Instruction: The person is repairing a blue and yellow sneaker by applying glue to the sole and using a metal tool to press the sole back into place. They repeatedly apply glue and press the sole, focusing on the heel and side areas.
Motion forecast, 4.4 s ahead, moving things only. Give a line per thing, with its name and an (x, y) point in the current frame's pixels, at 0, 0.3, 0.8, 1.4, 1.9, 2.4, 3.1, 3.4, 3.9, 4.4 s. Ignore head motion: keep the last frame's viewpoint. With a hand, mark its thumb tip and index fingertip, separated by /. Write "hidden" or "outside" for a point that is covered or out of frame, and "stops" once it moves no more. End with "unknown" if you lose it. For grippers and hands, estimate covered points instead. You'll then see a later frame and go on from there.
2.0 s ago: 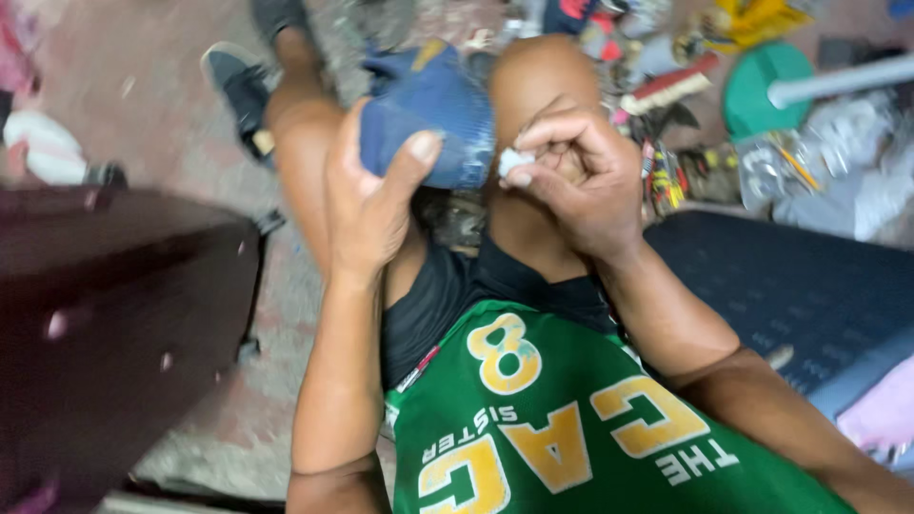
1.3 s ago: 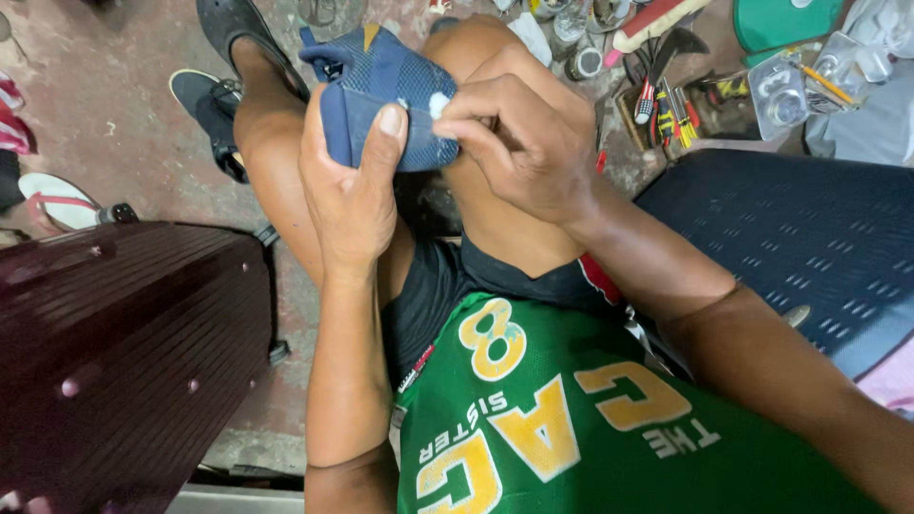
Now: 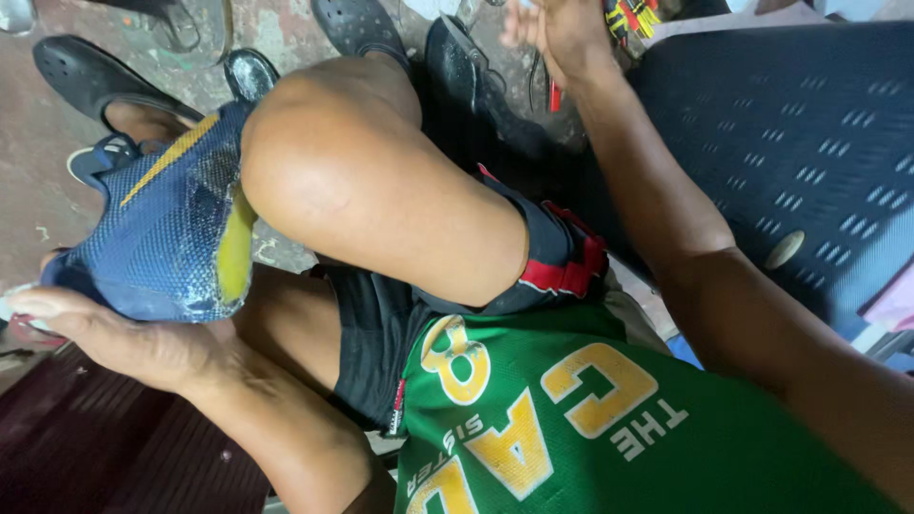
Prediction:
blue and yellow sneaker: (169, 221) (202, 224) (192, 206) (186, 247) (197, 252) (200, 252) (209, 250) (215, 242) (210, 245) (208, 247)
thin metal knife: hidden hidden hidden (427, 7) (322, 252) (272, 278) (263, 282) (267, 282) (265, 273) (259, 277)
left hand: (35, 312)/(45, 254) (109, 262)/(134, 250) (145, 209)/(171, 250) (122, 216)/(153, 260) (128, 214)/(163, 243) (135, 214)/(164, 249) (147, 209)/(160, 243) (157, 206)/(169, 246) (152, 207)/(169, 245) (144, 209)/(168, 243)

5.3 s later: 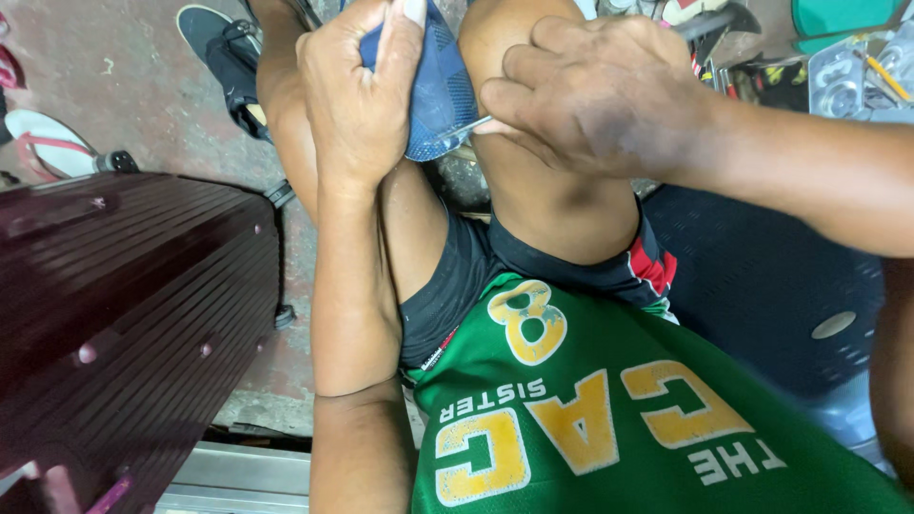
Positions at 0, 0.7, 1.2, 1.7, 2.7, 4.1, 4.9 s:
blue and yellow sneaker: (433, 79) (439, 85) (438, 87) (437, 85) (434, 89) (419, 100) (426, 102)
thin metal knife: (474, 124) (477, 126) (480, 133) (478, 124) (480, 137) (468, 131) (473, 152)
left hand: (413, 3)/(405, 44) (412, 6)/(402, 36) (409, 5)/(401, 33) (405, 11)/(396, 41) (393, 2)/(387, 37) (402, 45)/(405, 62) (404, 41)/(403, 72)
right hand: (497, 131)/(517, 107) (491, 128)/(525, 105) (498, 135)/(526, 109) (488, 133)/(518, 105) (483, 143)/(518, 111) (478, 176)/(500, 118) (469, 171)/(513, 125)

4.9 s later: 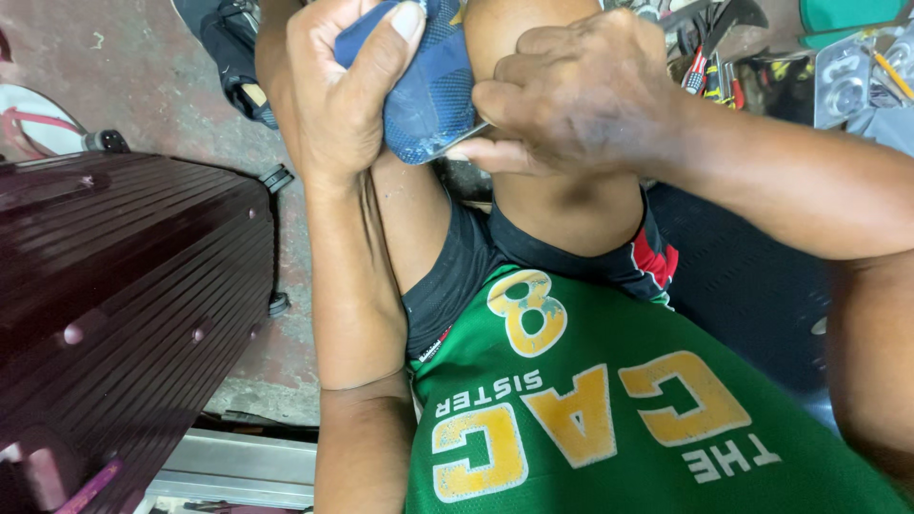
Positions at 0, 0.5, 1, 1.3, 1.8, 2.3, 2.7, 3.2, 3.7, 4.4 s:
blue and yellow sneaker: (424, 81) (417, 76) (423, 83) (418, 82) (312, 105) (290, 130) (258, 146) (289, 161) (280, 167) (281, 156)
thin metal knife: (471, 134) (469, 112) (463, 137) (453, 128) (511, 76) (402, 169) (388, 175) (370, 182) (355, 159) (333, 122)
left hand: (403, 16)/(401, 50) (397, 8)/(402, 31) (409, 23)/(405, 35) (405, 16)/outside (226, 128)/(254, 114) (283, 189)/(292, 181) (257, 212)/(267, 187) (300, 214)/(284, 175) (272, 258)/(270, 199) (303, 267)/(292, 216)
right hand: (467, 154)/(513, 106) (469, 160)/(512, 102) (465, 155)/(498, 108) (473, 137)/(506, 104) (519, 107)/(530, 122) (422, 181)/(450, 166) (385, 218)/(417, 196) (369, 189)/(410, 165) (385, 157)/(423, 147) (348, 138)/(386, 116)

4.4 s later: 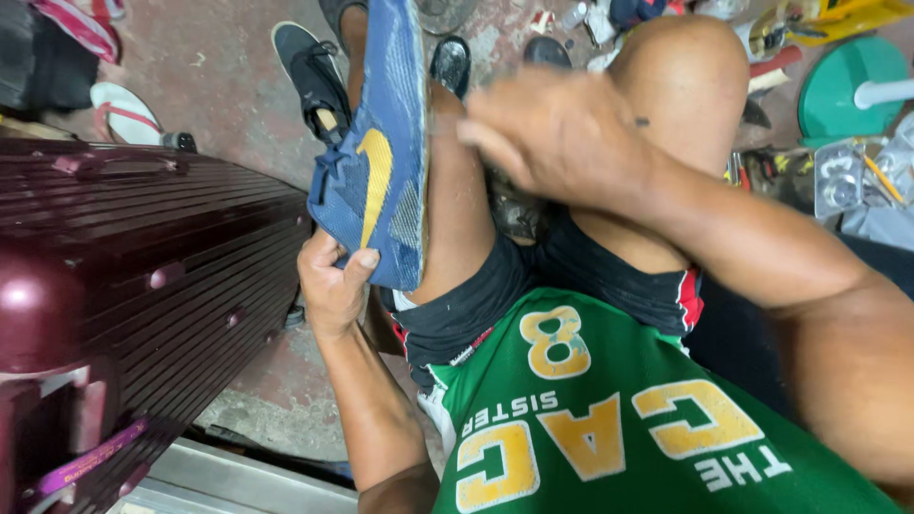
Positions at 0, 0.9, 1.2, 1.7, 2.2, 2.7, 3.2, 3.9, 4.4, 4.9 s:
blue and yellow sneaker: (378, 157) (422, 162) (391, 141) (367, 167) (368, 176) (370, 180) (394, 192) (411, 213) (431, 202) (445, 205)
thin metal knife: (454, 126) (571, 107) (577, 181) (571, 213) (550, 206) (539, 226) (516, 205) (524, 211) (508, 284) (517, 214)
left hand: (374, 253)/(367, 212) (329, 223)/(339, 219) (319, 207)/(316, 188) (353, 182)/(312, 168) (398, 215)/(339, 198) (429, 226)/(364, 215) (405, 227)/(347, 198) (397, 186)/(357, 148) (413, 152)/(380, 131) (435, 164)/(397, 142)
right hand: (463, 140)/(496, 129) (500, 172)/(502, 100) (514, 215)/(511, 182) (522, 253)/(533, 224) (504, 245)/(517, 223) (520, 230)/(522, 223) (499, 240)/(506, 236) (493, 241)/(490, 233) (504, 242)/(494, 231) (508, 241)/(512, 238)

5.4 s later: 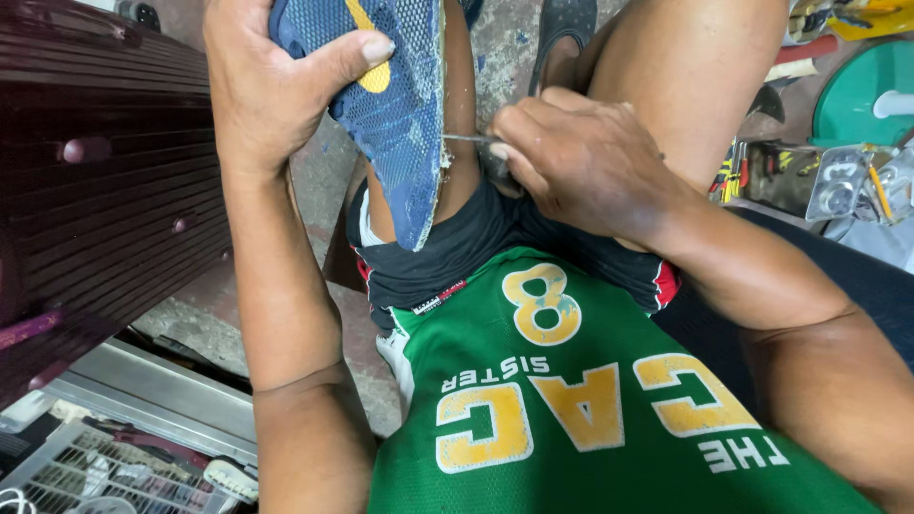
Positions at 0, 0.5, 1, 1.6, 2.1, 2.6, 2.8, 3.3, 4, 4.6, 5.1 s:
blue and yellow sneaker: (386, 93) (407, 85) (409, 75) (402, 71) (399, 55) (407, 59) (394, 54) outside outside (540, 17) outside
thin metal knife: (478, 138) (487, 150) (480, 136) (475, 113) (480, 123) (471, 63) hidden hidden hidden hidden hidden
left hand: (372, 53)/outside (403, 43)/outside (403, 32)/outside (402, 47)/outside (386, 42)/outside outside outside outside outside/(527, 3) outside outside/(567, 7)
right hand: (504, 152)/(510, 132) (501, 168)/(522, 155) (494, 168)/(512, 153) (493, 151)/(507, 134) (501, 119)/(517, 105) (492, 83)/(511, 70) (533, 80)/(528, 69) outside/(781, 13) (612, 159)/(610, 161) (613, 180)/(615, 171) (618, 171)/(618, 175)

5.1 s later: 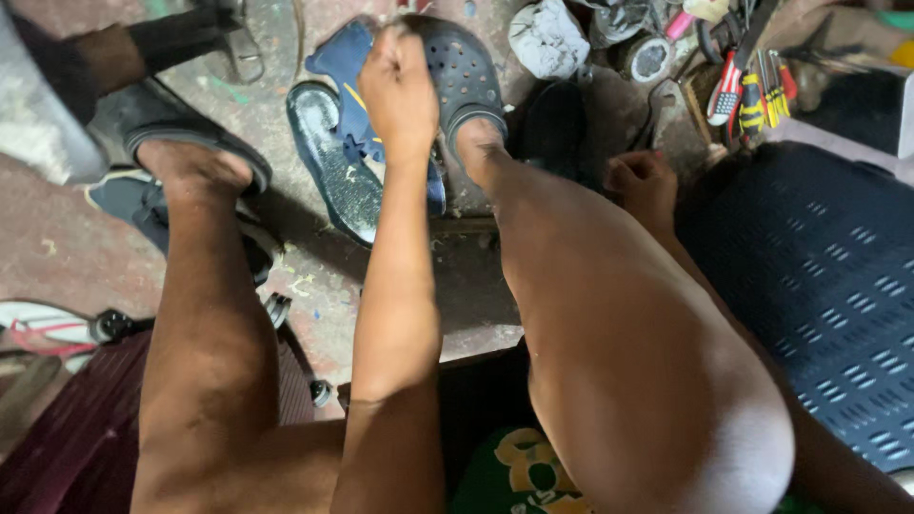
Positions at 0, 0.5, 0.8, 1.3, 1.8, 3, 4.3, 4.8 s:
blue and yellow sneaker: (357, 103) (357, 103) (357, 103) (357, 103) (357, 103) (357, 103) outside outside
white cotton wad: hidden (575, 128) (538, 70) (506, 69) (505, 73) (533, 128) outside outside
small clear plastic bottle: hidden hidden (507, 45) (488, 64) (502, 79) hidden hidden hidden
right hand: (609, 161)/(611, 163) (575, 131)/(573, 121) (543, 76)/(542, 59) (505, 68)/(501, 56) (504, 73)/(494, 56) (534, 131)/(530, 123) outside outside

